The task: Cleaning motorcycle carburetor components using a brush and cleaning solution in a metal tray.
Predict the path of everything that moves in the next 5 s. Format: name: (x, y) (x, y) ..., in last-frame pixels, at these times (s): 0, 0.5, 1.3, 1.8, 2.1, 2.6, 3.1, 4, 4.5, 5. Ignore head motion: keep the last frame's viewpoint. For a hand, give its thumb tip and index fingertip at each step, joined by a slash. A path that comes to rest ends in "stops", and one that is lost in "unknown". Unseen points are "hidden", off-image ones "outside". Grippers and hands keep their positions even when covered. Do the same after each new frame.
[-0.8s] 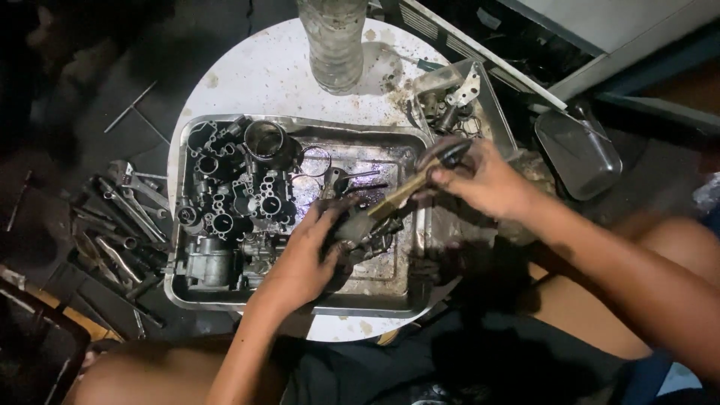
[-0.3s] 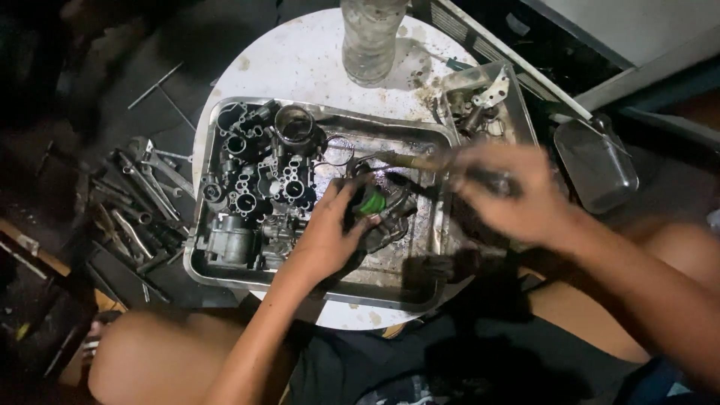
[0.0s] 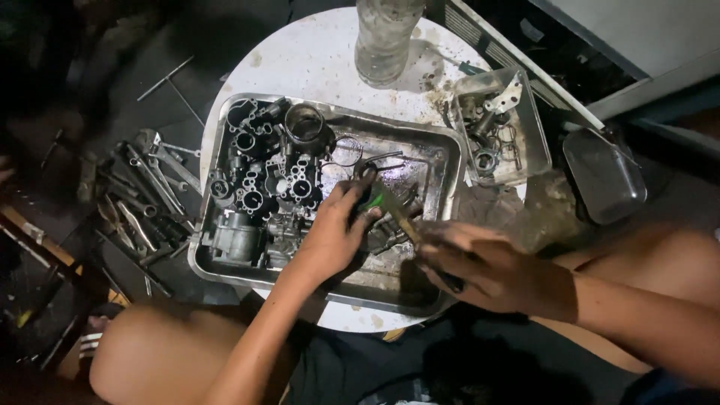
wooden paintbrush with black tip: (412, 234) (419, 194) (455, 157) (426, 205) (455, 148) (442, 232) (440, 227) (362, 104) (303, 106) (422, 187)
carburetor with green ring: (385, 217) (384, 219) (388, 219) (382, 219) (388, 217) (388, 216) (382, 207) (382, 222) (371, 228) (379, 220)
left hand: (374, 217)/(369, 193) (335, 183)/(370, 212) (349, 199)/(365, 186) (331, 198)/(358, 185) (372, 211)/(367, 184) (391, 222)/(365, 185) (368, 201)/(354, 183) (372, 220)/(357, 197) (363, 225)/(348, 203) (359, 218)/(347, 198)
right hand: (431, 267)/(422, 246) (436, 200)/(434, 185) (478, 147)/(480, 130) (442, 213)/(444, 202) (481, 146)/(482, 134) (463, 251)/(448, 234) (467, 266)/(467, 247) (385, 102)/(393, 95) (295, 115)/(294, 104) (443, 165)/(442, 153)

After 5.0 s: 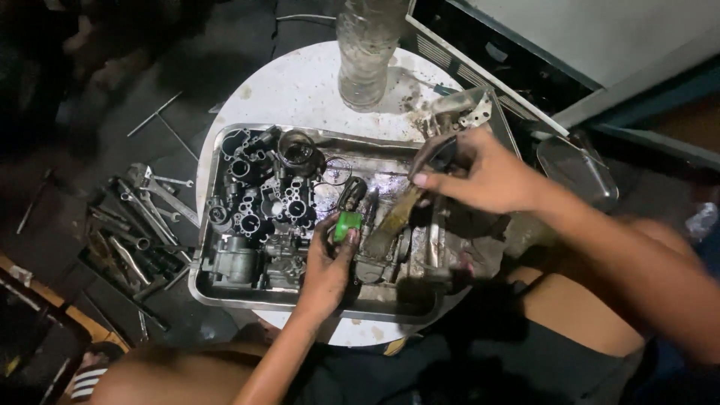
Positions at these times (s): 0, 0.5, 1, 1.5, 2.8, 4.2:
wooden paintbrush with black tip: (407, 200) (437, 159) (436, 142) (428, 149) (445, 108) (439, 108)
carburetor with green ring: (370, 235) (372, 228) (376, 199) (370, 177) (357, 175) (367, 200)
left hand: (352, 234)/(339, 217) (350, 223)/(338, 210) (355, 186)/(348, 176) (351, 178)/(332, 164) (338, 180)/(332, 159) (340, 198)/(329, 144)
right hand: (423, 178)/(422, 168) (448, 142)/(453, 137) (462, 117)/(458, 114) (445, 114)/(449, 113) (481, 87)/(481, 85) (481, 85)/(481, 78)

